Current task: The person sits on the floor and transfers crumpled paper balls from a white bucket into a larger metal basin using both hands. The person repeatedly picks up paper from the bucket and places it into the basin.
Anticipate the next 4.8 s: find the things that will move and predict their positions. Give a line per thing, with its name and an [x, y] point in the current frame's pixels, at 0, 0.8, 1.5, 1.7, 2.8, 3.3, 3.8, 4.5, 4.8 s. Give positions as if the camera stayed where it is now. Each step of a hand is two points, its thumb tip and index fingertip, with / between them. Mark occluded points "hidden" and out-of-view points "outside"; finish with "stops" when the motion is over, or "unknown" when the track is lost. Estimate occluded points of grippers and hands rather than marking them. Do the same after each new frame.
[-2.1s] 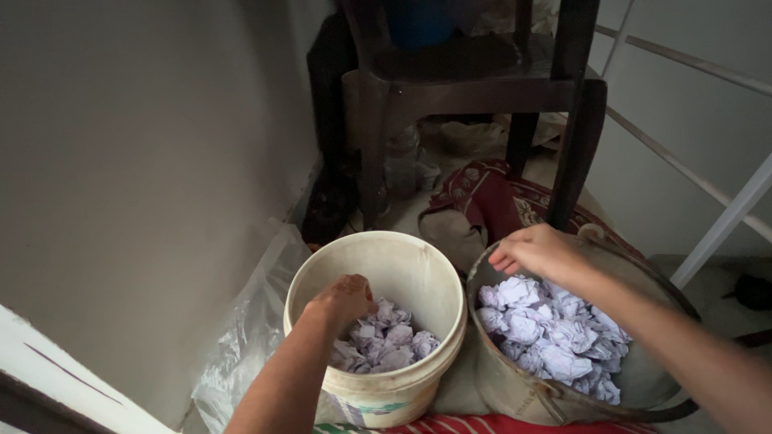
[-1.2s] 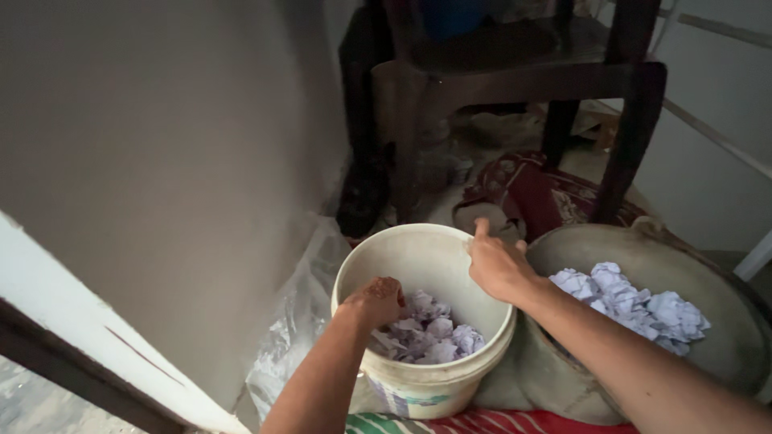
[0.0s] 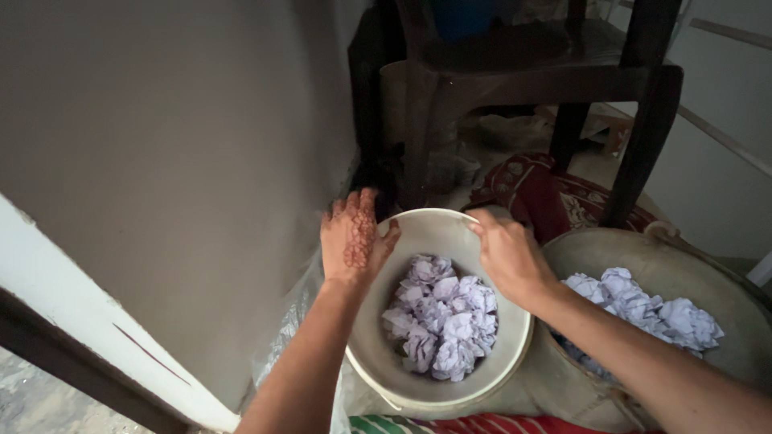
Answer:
white plastic bucket: [437, 310] [432, 329] [425, 324] stops
crumpled paper ball: [462, 328] [462, 328] [462, 328] [462, 328] [440, 326] [448, 326] [539, 229] [568, 342] [568, 342]
left hand: [393, 224]/[372, 200] [419, 236]/[438, 218] [421, 220]/[413, 216] [421, 221]/[411, 217] [424, 219]/[415, 216] stops
right hand: [478, 227]/[473, 220] [447, 245]/[451, 221] [464, 309]/[451, 314] [456, 337]/[443, 319] [439, 347]/[443, 295] [439, 338]/[435, 301] [532, 247]/[519, 186] [593, 248]/[570, 189] [543, 235]/[545, 191]

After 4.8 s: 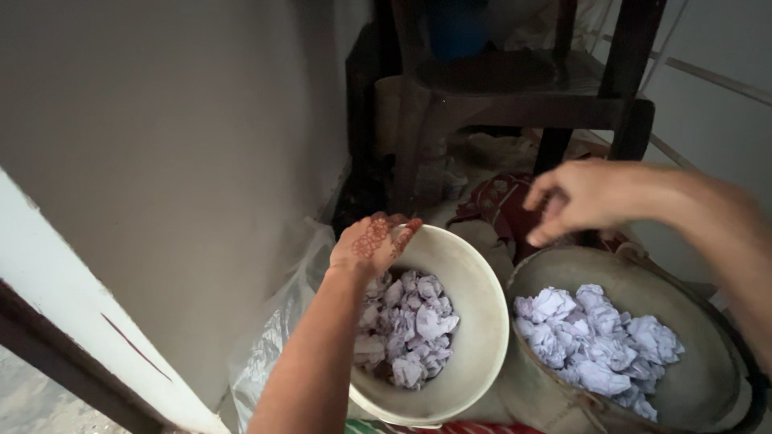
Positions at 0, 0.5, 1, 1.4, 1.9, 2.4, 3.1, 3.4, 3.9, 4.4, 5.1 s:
crumpled paper ball: [408, 369] [408, 369] [408, 369] [407, 367] [407, 365] [404, 370] [417, 380] [421, 384] [437, 333] [474, 256] [585, 232]
right hand: [530, 245]/[533, 206] [447, 308]/[446, 300] [439, 363]/[435, 346] [390, 391]/[388, 360] [376, 387]/[396, 380] [382, 378]/[402, 371] [403, 380]/[416, 373] [400, 378]/[411, 371] [417, 317]/[419, 314] [447, 228]/[457, 230] [561, 214]/[574, 218]

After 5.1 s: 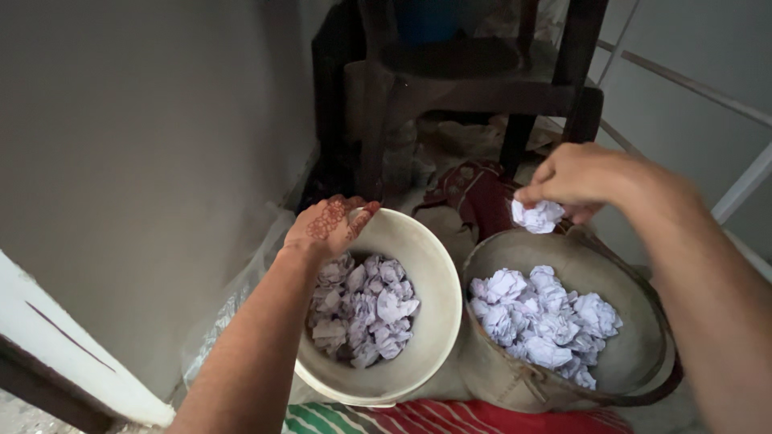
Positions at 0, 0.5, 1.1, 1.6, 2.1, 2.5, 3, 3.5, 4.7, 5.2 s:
crumpled paper ball: [537, 215] [561, 218] [543, 276] stops
right hand: [518, 199]/[532, 203] [534, 200]/[549, 210] [459, 208]/[477, 204] [379, 316]/[386, 313] [409, 353]/[392, 331] [407, 348]/[389, 323] [397, 347]/[393, 325] [399, 331]/[405, 311] [388, 347]/[383, 324] [397, 316]/[393, 309]

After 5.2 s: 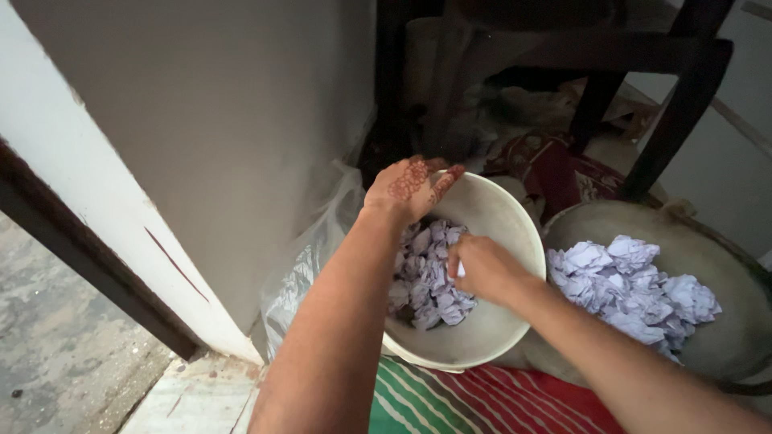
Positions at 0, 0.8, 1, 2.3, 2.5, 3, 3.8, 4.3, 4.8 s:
crumpled paper ball: [458, 268] [479, 267] [496, 237] [565, 255] stops
right hand: [460, 283]/[457, 277] [466, 273]/[472, 242] [485, 245]/[481, 223] [627, 222]/[623, 150] [591, 218]/[591, 164] [521, 234]/[515, 218] [466, 322]/[461, 306] [467, 321]/[447, 280] [452, 293]/[437, 234]

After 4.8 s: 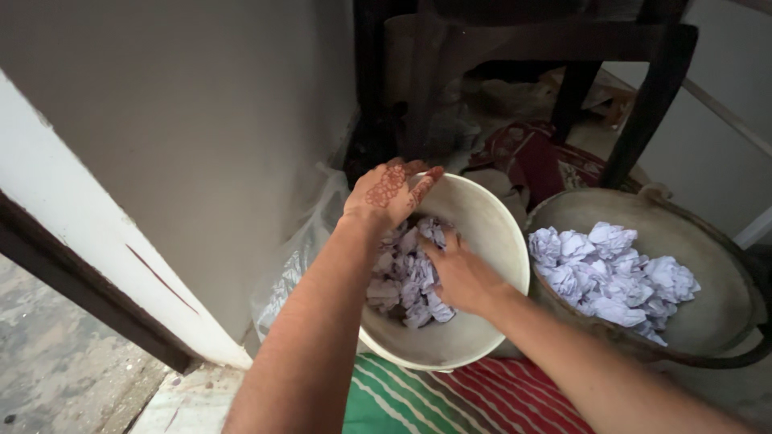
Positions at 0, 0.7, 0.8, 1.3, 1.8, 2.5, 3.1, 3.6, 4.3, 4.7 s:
right hand: [438, 292]/[420, 233] [442, 312]/[412, 257] [445, 316]/[408, 263] [441, 314]/[412, 268] [437, 304]/[421, 270] [432, 315]/[429, 296] [435, 309]/[425, 272] [429, 321]/[436, 300] [419, 317]/[453, 309] [435, 320]/[428, 283]

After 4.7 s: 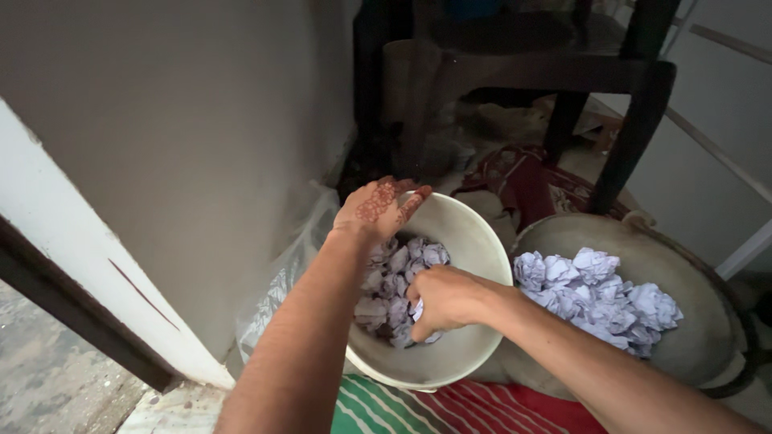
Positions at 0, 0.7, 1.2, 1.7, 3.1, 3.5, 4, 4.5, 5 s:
crumpled paper ball: [423, 321] [456, 302] [468, 278] hidden [644, 266] [651, 287] [657, 351] [657, 351] hidden
right hand: [421, 336]/[415, 300] [431, 300]/[452, 296] [427, 258]/[439, 278] [439, 234]/[479, 267] [620, 241]/[631, 267] [612, 267]/[640, 287] [598, 239]/[608, 266] [494, 255]/[521, 284] [449, 272]/[462, 293]

